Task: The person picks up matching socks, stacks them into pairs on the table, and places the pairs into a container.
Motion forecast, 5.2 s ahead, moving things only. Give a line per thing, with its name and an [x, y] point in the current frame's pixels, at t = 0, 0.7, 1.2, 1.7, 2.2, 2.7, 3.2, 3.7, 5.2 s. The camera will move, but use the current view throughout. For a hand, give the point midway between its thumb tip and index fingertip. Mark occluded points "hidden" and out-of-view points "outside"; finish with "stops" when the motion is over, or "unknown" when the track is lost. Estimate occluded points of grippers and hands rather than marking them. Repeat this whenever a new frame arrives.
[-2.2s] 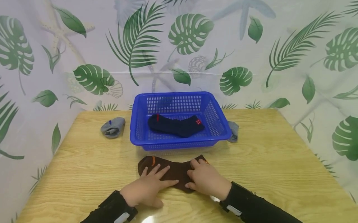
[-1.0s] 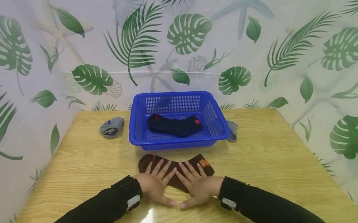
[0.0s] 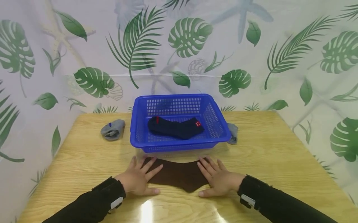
brown sock pair: [178, 175] [180, 173] [180, 174] [179, 159] [180, 150] [180, 167] [179, 195] [177, 133] [179, 155]
blue plastic basket: [179, 123] [179, 123] [179, 123] [179, 123] [178, 122] [178, 132] [178, 149] stops
left hand: [169, 173] [161, 158] [158, 162] [156, 146] [157, 140] [155, 158] [149, 179] [156, 112] [159, 140]
right hand: [203, 172] [211, 162] [213, 164] [214, 144] [215, 140] [218, 156] [220, 182] [206, 117] [205, 143]

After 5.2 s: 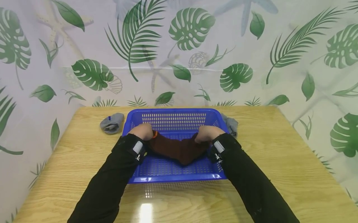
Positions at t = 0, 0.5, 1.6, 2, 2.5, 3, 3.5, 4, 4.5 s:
brown sock pair: [179, 149] [174, 148] [173, 147] [174, 138] [179, 141] [175, 133] stops
gray sock: [112, 123] [112, 123] [112, 123] [112, 123] [112, 123] [115, 127] [118, 129] [110, 115] [182, 149]
left hand: [159, 135] [170, 133] [173, 150] [174, 139] [175, 128] unknown
right hand: [205, 138] [189, 141] [188, 155] [187, 146] [186, 132] [208, 162] [203, 184] [200, 184] [185, 157]

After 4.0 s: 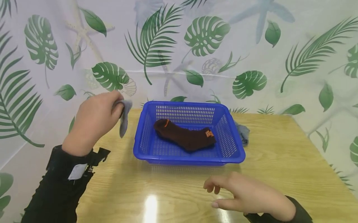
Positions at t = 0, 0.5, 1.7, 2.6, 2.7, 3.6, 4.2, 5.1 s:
gray sock: [125, 116] [195, 152] [194, 188] [191, 185] [191, 188] [195, 183] [201, 183] [200, 177]
gray sock: [243, 134] [243, 134] [243, 134] [243, 134] [243, 134] [243, 134] [246, 130] [223, 188]
left hand: [133, 107] [180, 114] [183, 188] [190, 200] [182, 193] [179, 187] [189, 194] [217, 163]
right hand: [211, 188] [196, 161] [212, 176] [204, 204] [210, 196] [245, 156] [255, 128] [220, 156]

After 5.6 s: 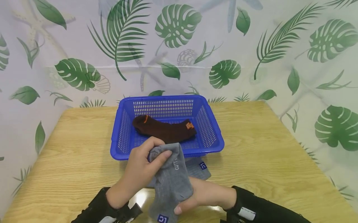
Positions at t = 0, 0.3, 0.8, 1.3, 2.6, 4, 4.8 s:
gray sock: [196, 168] [196, 168] [196, 168] [196, 168] [196, 168] [164, 190] [162, 198]
gray sock: [171, 181] [177, 176] [177, 201] [175, 202] [171, 175] [170, 177] [170, 184]
left hand: [174, 148] [169, 159] [155, 189] [150, 187] [149, 162] [145, 165] [148, 171]
right hand: [176, 188] [191, 182] [210, 183] [212, 182] [205, 162] [207, 160] [206, 168]

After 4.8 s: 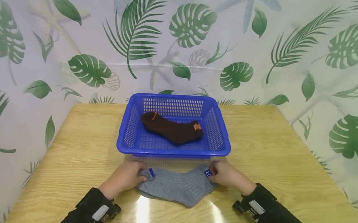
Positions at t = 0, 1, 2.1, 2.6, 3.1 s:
gray sock: [171, 201] [173, 135] [174, 140] [175, 140] hidden
gray sock: [178, 186] [173, 119] [175, 131] [176, 131] [171, 132]
left hand: [155, 171] [147, 100] [156, 108] [160, 108] [171, 130]
right hand: [213, 171] [211, 112] unknown

